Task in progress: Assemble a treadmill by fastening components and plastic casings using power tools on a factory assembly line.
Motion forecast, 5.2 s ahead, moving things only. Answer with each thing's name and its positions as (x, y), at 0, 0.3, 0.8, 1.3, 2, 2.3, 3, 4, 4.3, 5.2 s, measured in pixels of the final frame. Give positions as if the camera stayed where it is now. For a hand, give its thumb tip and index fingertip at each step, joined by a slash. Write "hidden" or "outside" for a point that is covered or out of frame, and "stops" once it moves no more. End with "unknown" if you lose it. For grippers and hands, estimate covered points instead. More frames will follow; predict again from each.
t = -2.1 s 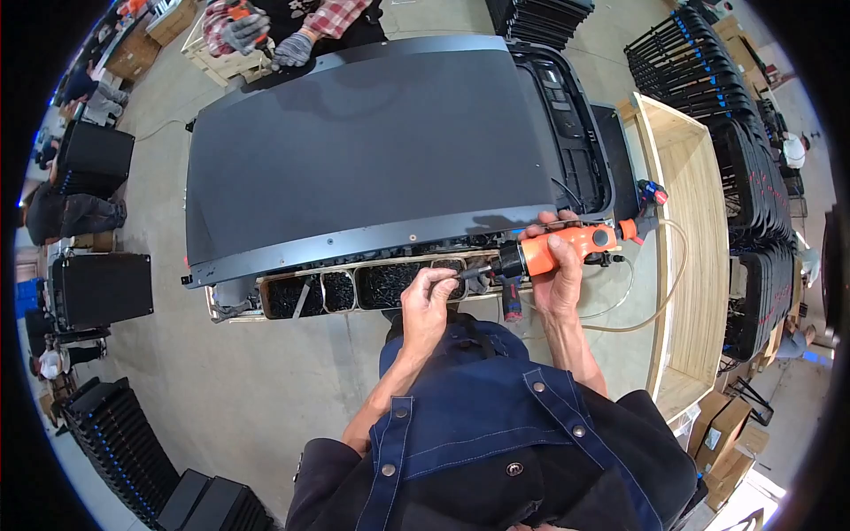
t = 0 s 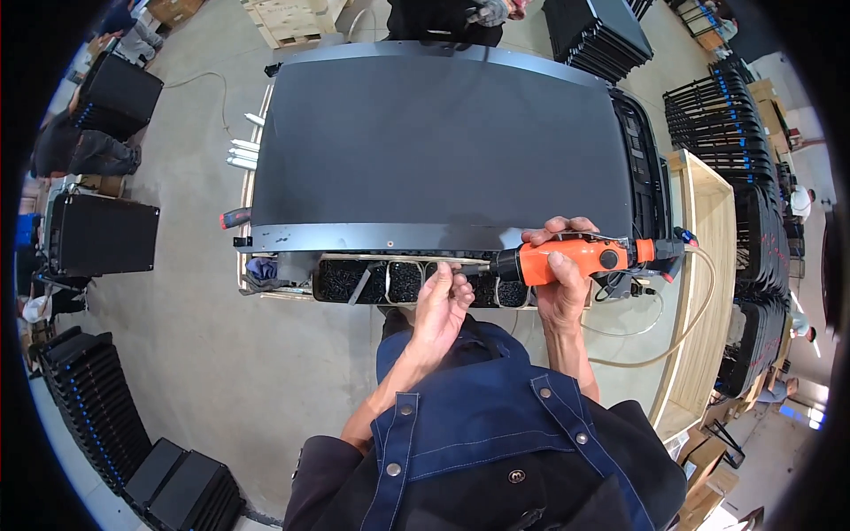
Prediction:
orange pneumatic screwdriver: (571, 260) (511, 257) (423, 229) (422, 214) (432, 220) (416, 220) (265, 234) (252, 227) (521, 315) (580, 286)
left hand: (441, 266)/(457, 270) (415, 249)/(431, 255) (400, 266)/(417, 270) (379, 284)/(395, 276) (347, 288)/(356, 282) (329, 288)/(340, 281) (275, 244)/(292, 240) (304, 279)/(317, 298) (400, 290)/(412, 293) (459, 304)/(459, 307)
right hand: (555, 259)/(573, 222) (479, 243)/(519, 209) (379, 239)/(388, 203) (376, 231)/(384, 193) (404, 236)/(408, 184) (390, 228)/(399, 184) (241, 248)/(243, 205) (233, 247)/(228, 201) (499, 301)/(523, 299) (595, 288)/(600, 286)

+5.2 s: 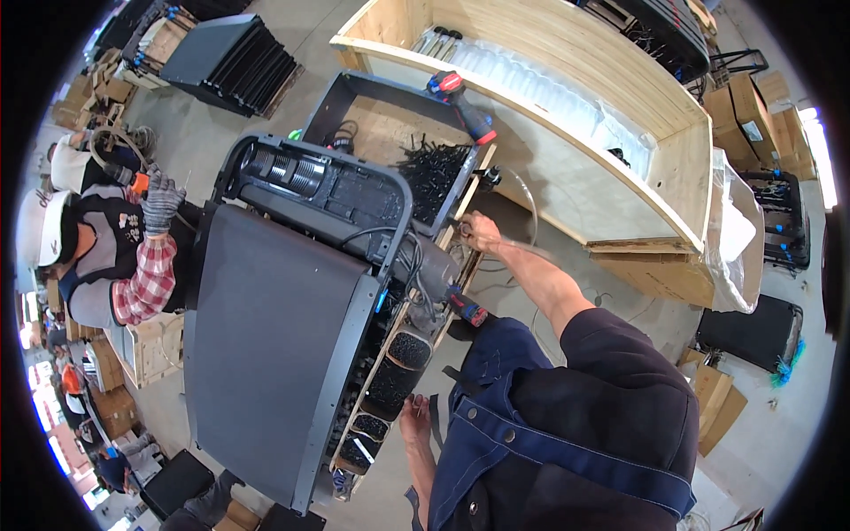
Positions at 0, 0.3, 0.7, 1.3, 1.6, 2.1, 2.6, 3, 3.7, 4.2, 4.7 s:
orange pneumatic screwdriver: (436, 276) (449, 238) (449, 238) hidden hidden hidden hidden hidden hidden hidden hidden
steel roller with black pulley: hidden hidden hidden (426, 88) (429, 87) (483, 55) (512, 182) (431, 240) (426, 237) (471, 253) (475, 280)
black drive belt loop: hidden hidden hidden hidden hidden hidden hidden hidden (360, 146) (425, 199) (436, 223)
left hand: (404, 399)/(411, 395) (443, 346)/(446, 343) (483, 146)/(484, 146) (423, 66)/(414, 66) (420, 68)/(414, 65) (432, 50)/(422, 36) (569, 161)/(542, 122) (423, 272)/(441, 265) (405, 227)/(413, 224) (446, 218)/(418, 221) (445, 248)/(411, 240)
right hand: (458, 235)/(461, 223) (482, 300)/(470, 281) (569, 116)/(559, 116) (417, 117)/(419, 123) (409, 119)/(417, 125) (506, 80)/(501, 82) (525, 87)/(505, 104) (371, 149)/(363, 143) (362, 134)/(360, 140) (438, 173)/(431, 187) (452, 230)/(439, 207)

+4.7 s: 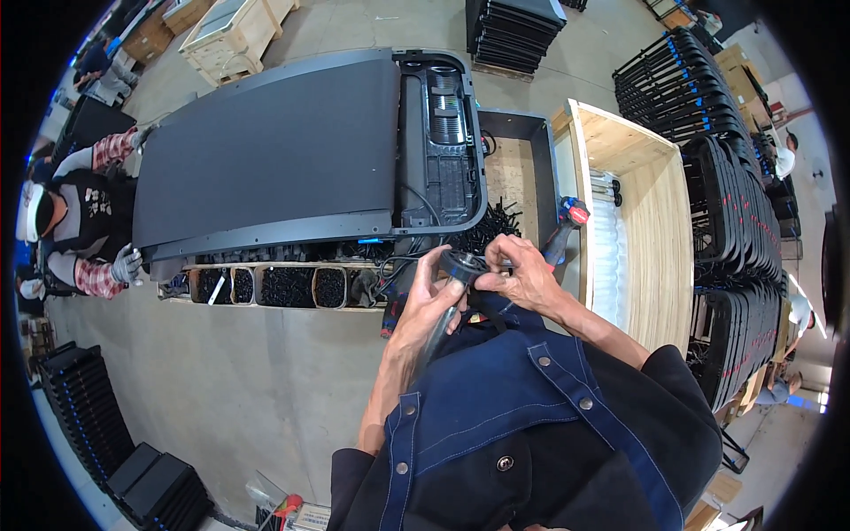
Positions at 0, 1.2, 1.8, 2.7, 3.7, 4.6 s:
steel roller with black pulley: (442, 319) (353, 44) (363, 203) (418, 222) hidden hidden
black drive belt loop: (475, 264) (425, 21) hidden hidden hidden hidden
left hand: (461, 281)/(450, 249) (344, 68)/(344, 58) (360, 252)/(359, 248) (423, 245)/(415, 245) (412, 230)/(401, 232) (411, 215)/(420, 215)
right hand: (476, 280)/(488, 261) (410, 16)/(422, 41) (343, 43)/(347, 51) (416, 56)/(427, 71) (480, 229)/(481, 222) (473, 237)/(475, 235)

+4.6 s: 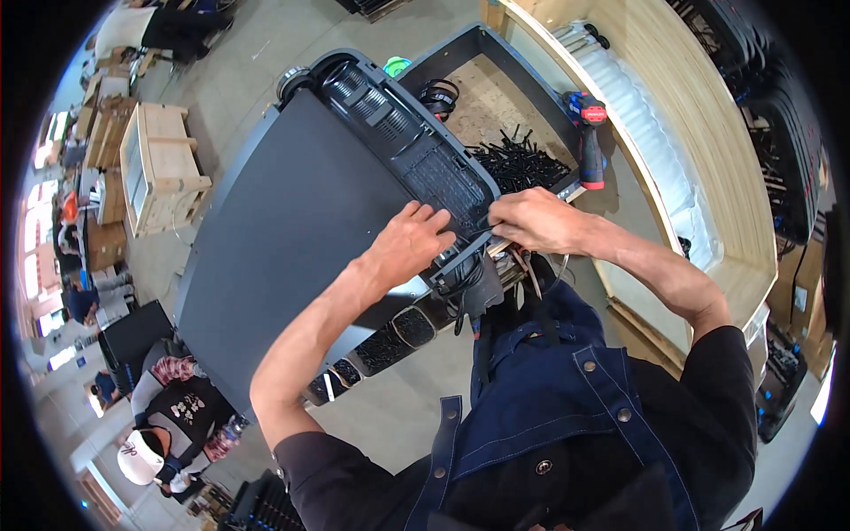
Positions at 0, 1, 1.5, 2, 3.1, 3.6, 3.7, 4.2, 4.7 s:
blue cordless drill with long bit: (587, 129) (587, 129) (598, 130) (584, 215) (561, 176) (556, 167) (555, 167) (585, 119) (589, 126)
long black bolt: (483, 231) (449, 245) (444, 247) (439, 249) (440, 253) hidden hidden hidden hidden
left hand: (429, 248)/(438, 242) (432, 261)/(431, 254) (435, 262)/(431, 257) (431, 267)/(430, 260) (432, 264)/(435, 244) (337, 255)/(305, 248) (338, 280)/(308, 275) (332, 286)/(306, 280) (369, 301)/(340, 284)
right hand: (504, 231)/(505, 225) (486, 249)/(470, 232) (588, 145)/(598, 128) (583, 247)/(578, 228) (572, 209)/(559, 200) (570, 206)/(550, 189) (568, 200)/(549, 179) (579, 134)/(588, 119) (598, 172)/(620, 146)

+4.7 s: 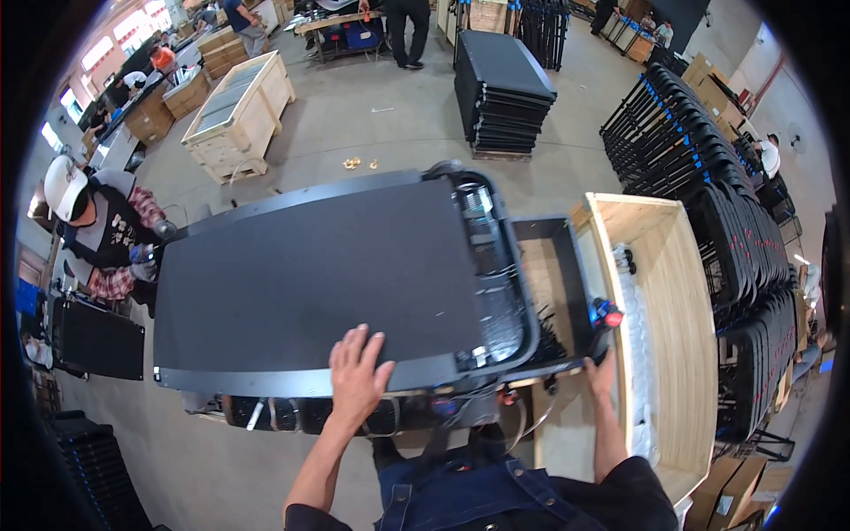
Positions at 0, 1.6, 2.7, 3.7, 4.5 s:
black treadmill deck: (339, 285) (294, 293) (295, 291) (381, 319) (355, 303)
left hand: (390, 365)/(379, 337) (259, 390)/(253, 362) (122, 354)/(97, 304) (280, 206)/(275, 209) (224, 360)/(217, 347)
right hand: (587, 359)/(611, 345) (390, 365)/(377, 369) (345, 481)/(333, 338) (418, 380)/(403, 371) (377, 414)/(379, 408)

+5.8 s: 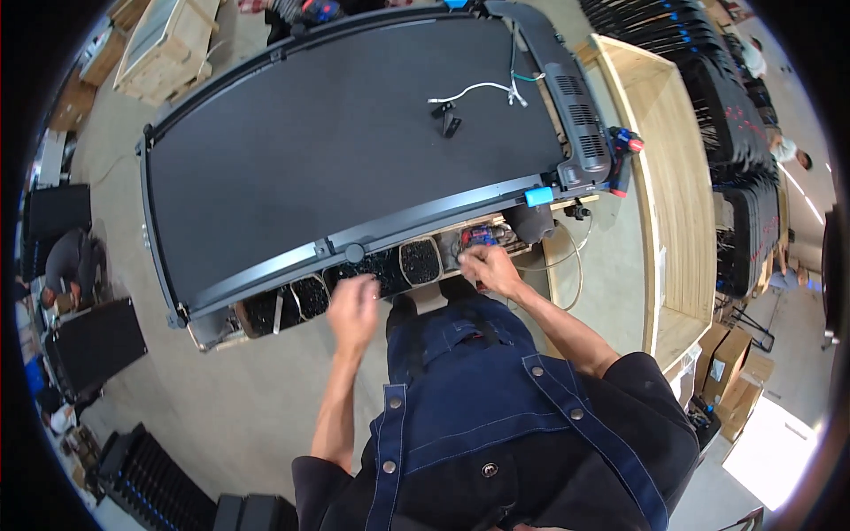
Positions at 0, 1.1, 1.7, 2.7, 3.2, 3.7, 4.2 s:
blue cordless drill with short bit: (481, 240) (495, 275) (515, 253) (558, 210) (573, 207) (570, 211) (552, 189)
small black plastic bracket: (452, 127) (452, 127) (452, 127) (448, 152) (468, 187) (481, 194) (492, 187)
left hand: (371, 286)/(368, 279) (415, 275)/(422, 277) (430, 253)/(441, 250) (454, 176)/(455, 161) (466, 180)/(457, 181) (479, 191)/(473, 193) (484, 184)/(484, 174)
right hand: (463, 259)/(464, 264) (519, 300)/(513, 287) (522, 282)/(515, 259) (564, 235)/(558, 212) (573, 230)/(569, 201) (573, 231)/(570, 200) (578, 212)/(579, 198)

